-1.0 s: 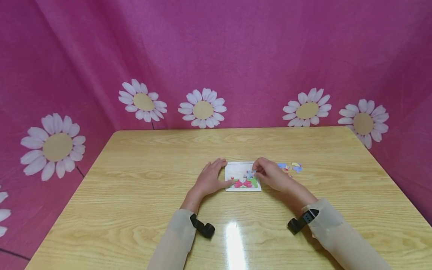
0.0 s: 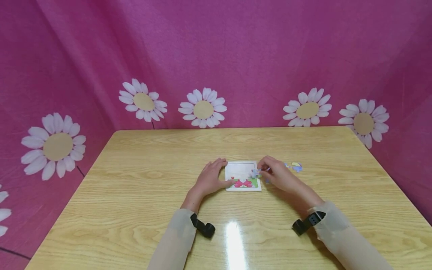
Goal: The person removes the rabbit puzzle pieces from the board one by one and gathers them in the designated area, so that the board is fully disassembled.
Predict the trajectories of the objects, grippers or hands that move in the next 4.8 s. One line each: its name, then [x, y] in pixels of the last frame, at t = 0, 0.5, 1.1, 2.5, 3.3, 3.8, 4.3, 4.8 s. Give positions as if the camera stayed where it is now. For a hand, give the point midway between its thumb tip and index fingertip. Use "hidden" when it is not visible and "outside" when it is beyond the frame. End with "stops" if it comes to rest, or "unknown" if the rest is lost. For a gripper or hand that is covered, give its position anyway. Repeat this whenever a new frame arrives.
light blue puzzle piece: [255, 173] [270, 175] [288, 177] [302, 178] stops
right hand: [260, 169] [274, 170] [291, 171] [306, 174] [273, 172] [246, 177] [236, 179] [236, 178]

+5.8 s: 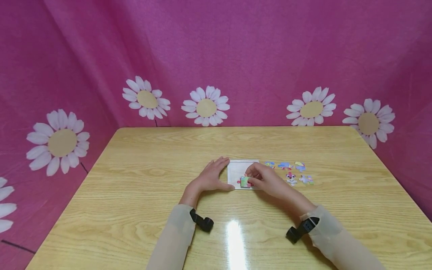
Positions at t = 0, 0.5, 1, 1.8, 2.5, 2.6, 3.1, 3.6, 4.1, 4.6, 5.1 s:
green corner puzzle piece with pink tab: [246, 182] [264, 186] [277, 189] [277, 193] stops
red and pink puzzle piece: [240, 181] [240, 181] [240, 181] [240, 181] [240, 181] [240, 181] [244, 182] [244, 182] [244, 182] [250, 183] [268, 185]
right hand: [249, 175] [267, 179] [278, 183] [278, 187] [269, 182] [265, 181] [249, 180] [249, 180] [250, 178] [256, 178] [274, 181]

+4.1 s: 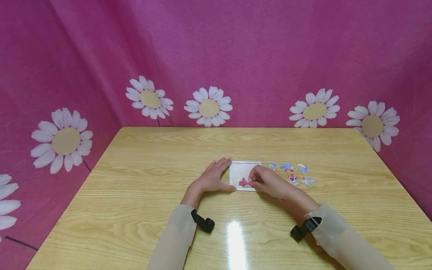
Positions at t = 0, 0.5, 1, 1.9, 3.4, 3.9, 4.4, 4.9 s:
red and pink puzzle piece: [246, 183] [252, 184] [270, 186] [295, 195] [291, 197] stops
green corner puzzle piece with red edge: [258, 182] [258, 182] [258, 182] [258, 182] [257, 182] [257, 182] [275, 183] [304, 190]
right hand: [252, 179] [258, 180] [277, 183] [300, 191] [257, 179] [259, 177] [277, 177] [305, 182]

